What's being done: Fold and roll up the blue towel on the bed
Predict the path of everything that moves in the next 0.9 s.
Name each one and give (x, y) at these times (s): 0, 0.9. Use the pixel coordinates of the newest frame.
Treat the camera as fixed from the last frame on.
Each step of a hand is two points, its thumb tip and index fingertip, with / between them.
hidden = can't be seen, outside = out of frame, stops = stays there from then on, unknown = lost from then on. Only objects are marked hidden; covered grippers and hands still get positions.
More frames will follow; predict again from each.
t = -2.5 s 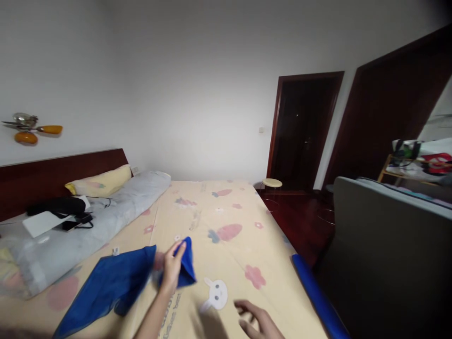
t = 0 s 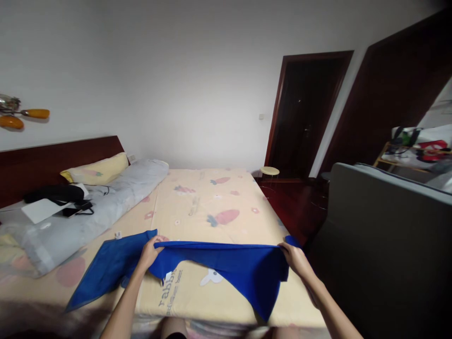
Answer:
bright blue towel: (230, 262) (221, 217)
left hand: (164, 246)/(164, 244) (162, 219)/(163, 216)
right hand: (281, 247)/(275, 247) (283, 221)/(281, 217)

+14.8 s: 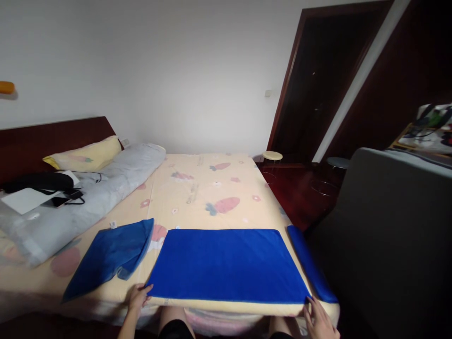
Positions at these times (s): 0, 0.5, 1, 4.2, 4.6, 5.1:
bright blue towel: (225, 263) (222, 262) (223, 263) (227, 255) (217, 246) (212, 240)
left hand: (150, 282)/(147, 287) (203, 274)/(201, 258) (161, 292)/(159, 275) (219, 218)/(216, 221) (183, 205)/(182, 208) (167, 208)/(160, 207)
right hand: (305, 307)/(305, 297) (240, 283)/(240, 267) (283, 298)/(284, 281) unknown

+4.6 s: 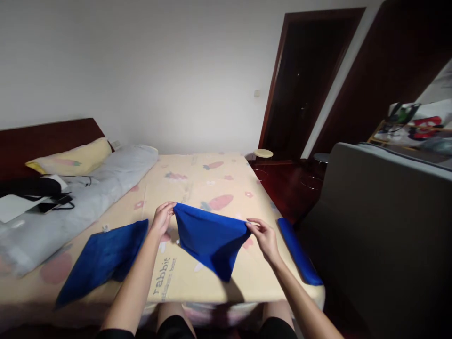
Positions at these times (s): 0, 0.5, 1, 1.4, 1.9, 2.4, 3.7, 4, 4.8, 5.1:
bright blue towel: (210, 240) (206, 234) (205, 230) (208, 232) (209, 233) (210, 196) (214, 254) stops
left hand: (177, 203)/(176, 206) (160, 206)/(154, 205) (162, 210)/(159, 204) (165, 217)/(161, 212) (174, 209)/(170, 208) (179, 195)/(177, 194) (208, 272)/(214, 274) (183, 283)/(193, 285) (181, 298)/(185, 285) (197, 273)/(200, 257)
right hand: (247, 223)/(247, 221) (248, 202)/(247, 197) (246, 204)/(245, 196) (248, 208)/(249, 207) (240, 199)/(244, 203) (241, 188)/(241, 189) (217, 278)/(215, 278) (250, 283)/(244, 282) (259, 275)/(254, 272) (232, 263)/(231, 254)

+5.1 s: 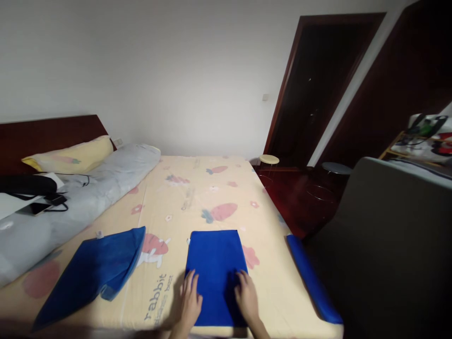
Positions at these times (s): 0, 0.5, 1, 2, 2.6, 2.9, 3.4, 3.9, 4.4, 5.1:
bright blue towel: (217, 273) (217, 273) (215, 269) (216, 263) (216, 271) (216, 276) (216, 278) (217, 278) (217, 280) (217, 273)
left hand: (196, 296)/(199, 276) (185, 296)/(190, 280) (207, 263)/(213, 248) (199, 264)/(200, 236) (206, 308)/(210, 286) (187, 323)/(196, 301) (173, 323)/(184, 313) (173, 323)/(183, 317) (178, 319)/(181, 317) (181, 306)/(188, 293)
right hand: (236, 287)/(234, 275) (251, 294)/(247, 281) (220, 267)/(216, 251) (231, 257)/(230, 234) unknown

